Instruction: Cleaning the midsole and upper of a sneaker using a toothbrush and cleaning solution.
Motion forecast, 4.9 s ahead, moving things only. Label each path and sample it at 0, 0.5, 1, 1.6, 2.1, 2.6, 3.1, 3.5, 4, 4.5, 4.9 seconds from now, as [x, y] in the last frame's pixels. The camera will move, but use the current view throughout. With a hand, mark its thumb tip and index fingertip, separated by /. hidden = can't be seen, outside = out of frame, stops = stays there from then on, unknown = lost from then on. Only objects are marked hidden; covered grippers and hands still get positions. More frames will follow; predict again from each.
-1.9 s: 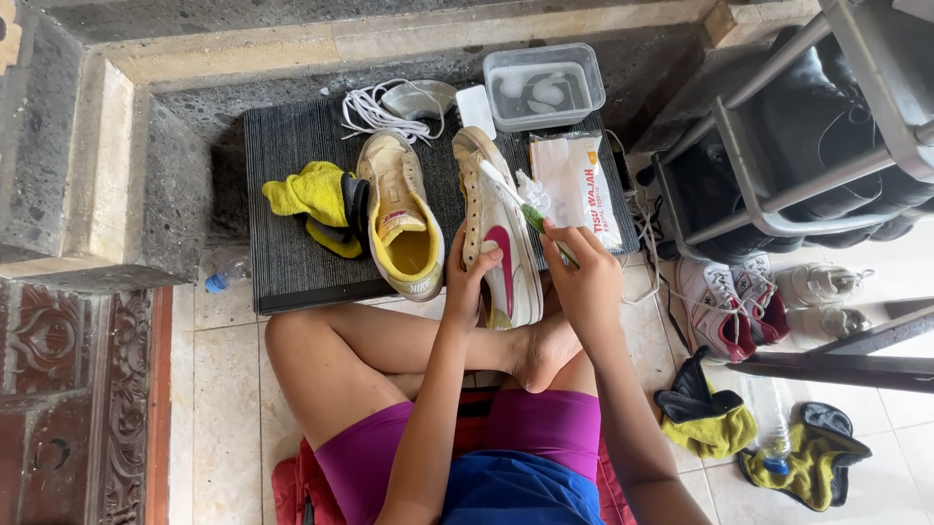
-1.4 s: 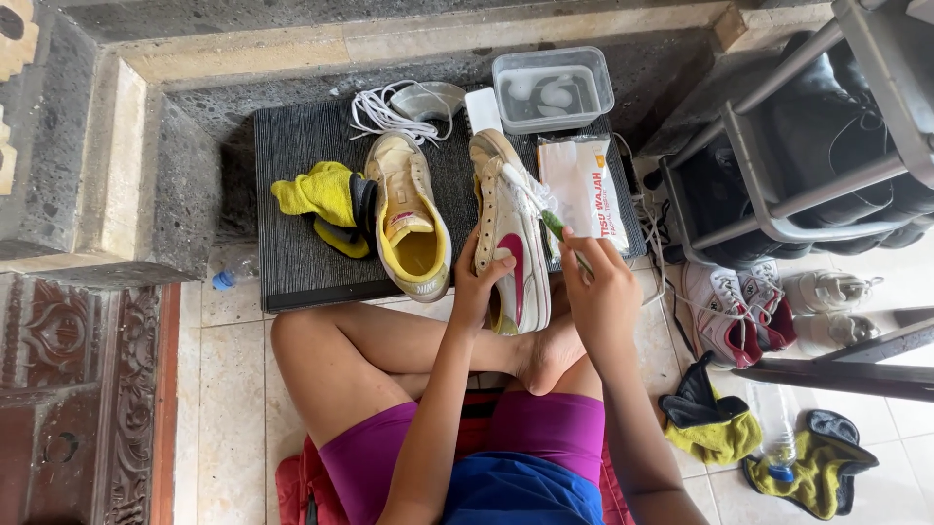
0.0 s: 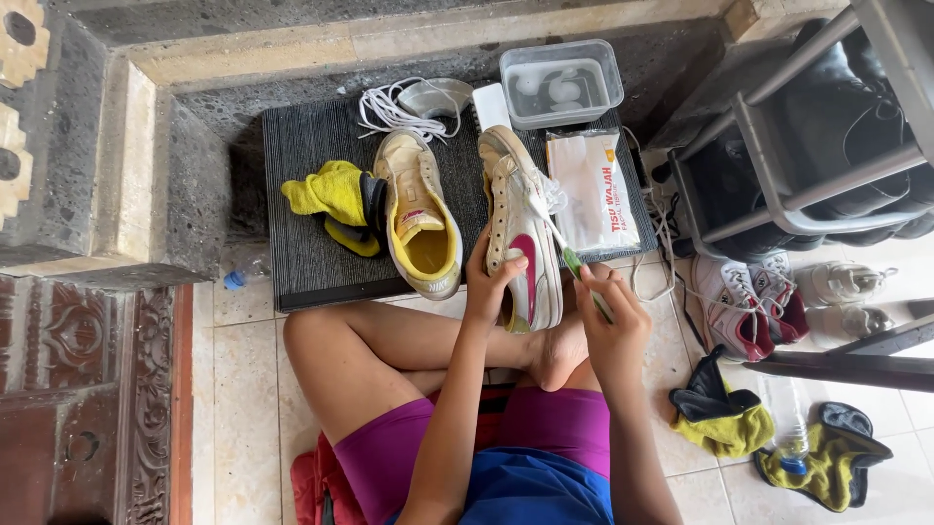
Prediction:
white sneaker with pink swoosh: [521, 230] [520, 231] [522, 232] [523, 233] [524, 232] [521, 230] [515, 231] [514, 234] [513, 238] [512, 241] [508, 248]
green and white toothbrush: [568, 255] [560, 218] [560, 212] [555, 220] [570, 248] [575, 274] [572, 267] [568, 236] [573, 205] [577, 220] [590, 181]
left hand: [527, 256]/[498, 211] [527, 257]/[496, 213] [527, 257]/[496, 211] [528, 260]/[500, 213] [527, 261]/[499, 215] [522, 257]/[494, 215] [517, 251]/[489, 213] [507, 250]/[489, 216] [511, 253]/[502, 213] [503, 254]/[493, 220] [499, 264]/[487, 230]
right hand: [582, 286]/[583, 285] [571, 247]/[571, 248] [570, 243]/[571, 244] [564, 253]/[562, 256] [579, 272]/[578, 272] [585, 306]/[583, 310] [582, 294]/[579, 297] [584, 262]/[584, 263] [598, 221]/[591, 231] [596, 235]/[594, 231] [608, 197]/[611, 184]

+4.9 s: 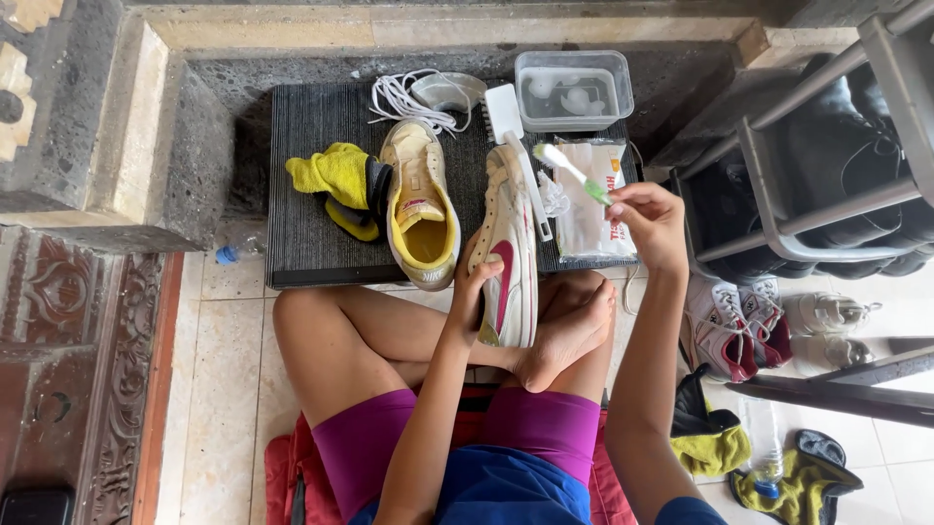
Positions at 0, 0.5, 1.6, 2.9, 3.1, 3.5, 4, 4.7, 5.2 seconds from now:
green and white toothbrush: [593, 188] [561, 239] [596, 238] [599, 226] [603, 220] [608, 194] [607, 194] [610, 202] [614, 204]
left hand: [496, 261]/[486, 227] [497, 263]/[487, 224] [500, 268]/[492, 229] [502, 272]/[492, 230] [503, 272]/[492, 230] [504, 271]/[492, 230] [508, 274]/[496, 229] stops
right hand: [609, 205]/[613, 192] [605, 239]/[598, 239] [658, 248]/[643, 246] [674, 202]/[663, 201] [677, 194]/[668, 194] [685, 184]/[672, 182] [681, 186]/[667, 185] [680, 188]/[667, 192] [685, 193]/[671, 195]

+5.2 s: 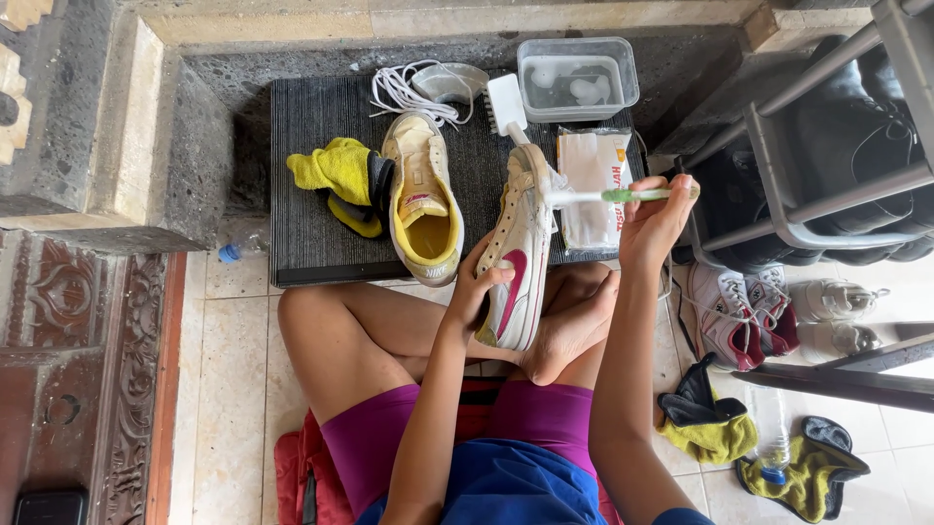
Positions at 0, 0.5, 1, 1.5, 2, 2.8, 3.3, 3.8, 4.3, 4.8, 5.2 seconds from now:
green and white toothbrush: [619, 195] [621, 206] [621, 202] [625, 196] [629, 188] [638, 193] [641, 193] [625, 212] [627, 193] [620, 196] [618, 228]
right hand: [692, 183]/[677, 186] [696, 180]/[681, 184] [692, 180]/[680, 187] [702, 184]/[686, 188] [711, 177]/[697, 180] [725, 160]/[709, 161] [729, 169]/[713, 174] [698, 184]/[685, 189] [697, 186]/[684, 191] [685, 193]/[672, 197] [672, 204]/[661, 210]

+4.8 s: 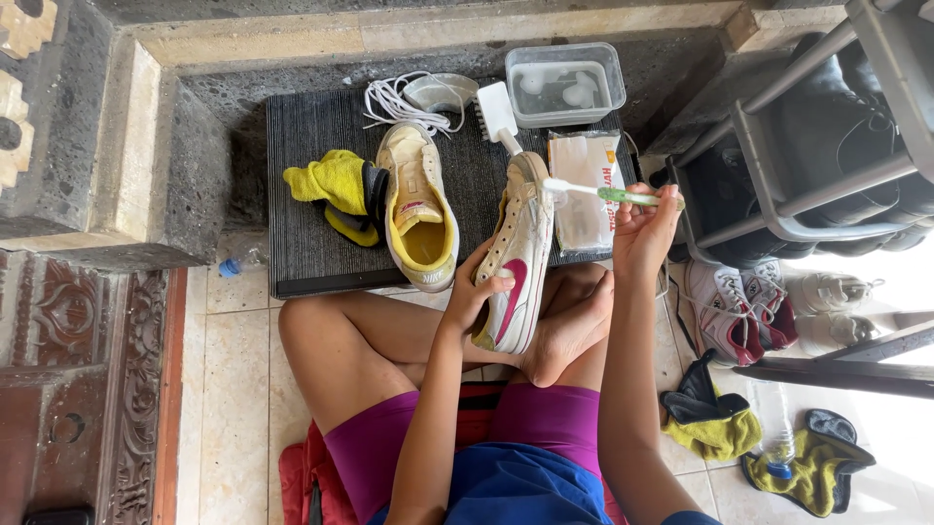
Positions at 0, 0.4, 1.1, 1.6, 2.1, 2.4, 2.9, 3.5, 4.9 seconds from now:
green and white toothbrush: [613, 194] [612, 226] [613, 223] [617, 228] [616, 223] [621, 226] [620, 226] [620, 223] [608, 205]
right hand: [676, 189]/[664, 193] [664, 200]/[654, 207] [678, 199]/[660, 205] [684, 201]/[663, 205] [691, 204]/[670, 205] [696, 204]/[678, 207] [697, 199]/[679, 206] [695, 204]/[678, 207] [672, 194]/[658, 194]

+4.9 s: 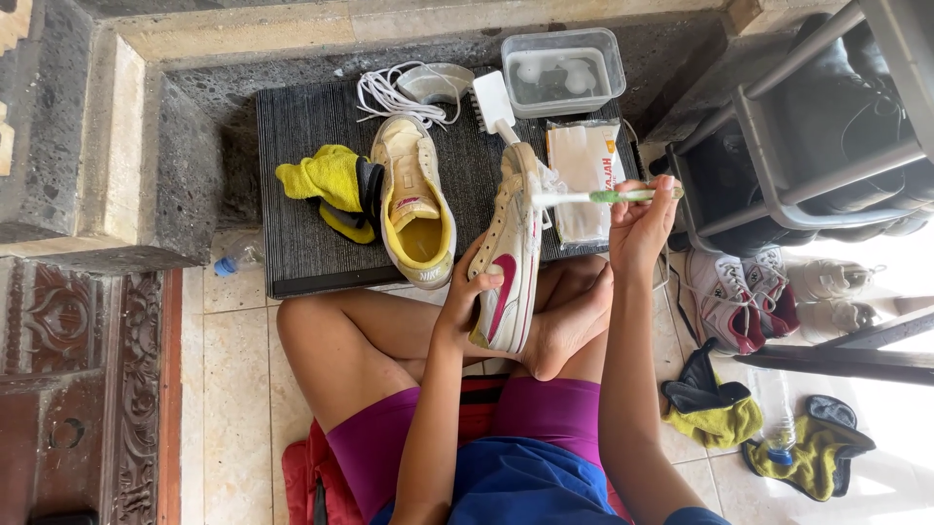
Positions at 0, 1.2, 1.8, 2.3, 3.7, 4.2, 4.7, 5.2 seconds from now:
green and white toothbrush: [607, 197] [603, 204] [604, 208] [605, 214] [605, 222] [608, 226] [605, 201] [611, 220]

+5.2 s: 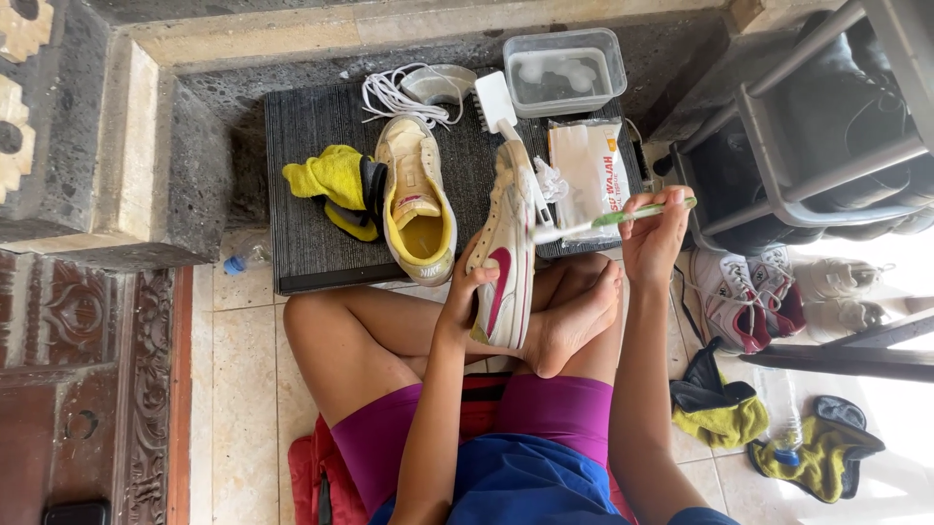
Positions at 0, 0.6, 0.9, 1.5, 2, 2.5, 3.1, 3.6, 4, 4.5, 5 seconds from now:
white sneaker with pink swoosh: [504, 245] [499, 254] [516, 250] [486, 287] [472, 304] [468, 307] [473, 308] [472, 301] [463, 298] [480, 303] [490, 297]
green and white toothbrush: [613, 219] [622, 251] [655, 231] [644, 280] [633, 255] [635, 220] [627, 262] [602, 181] [587, 246] [636, 195] [644, 193]
left hand: [500, 267]/[490, 222] [499, 290]/[509, 217] [493, 296]/[497, 225] [466, 334]/[484, 257] [452, 342]/[486, 267] [441, 344]/[484, 275] [453, 335]/[482, 268] [445, 324]/[495, 274] [436, 306]/[490, 262] [455, 343]/[473, 260] [463, 337]/[480, 261]
right hand: [685, 195]/[667, 198] [656, 266]/[678, 267] [697, 256]/[713, 255] [693, 298]/[713, 285] [693, 258]/[712, 261] [692, 234]/[727, 246] [690, 281]/[693, 282] [647, 205]/[665, 212] [640, 246]/[658, 261] [679, 205]/[722, 204] [684, 204]/[728, 206]

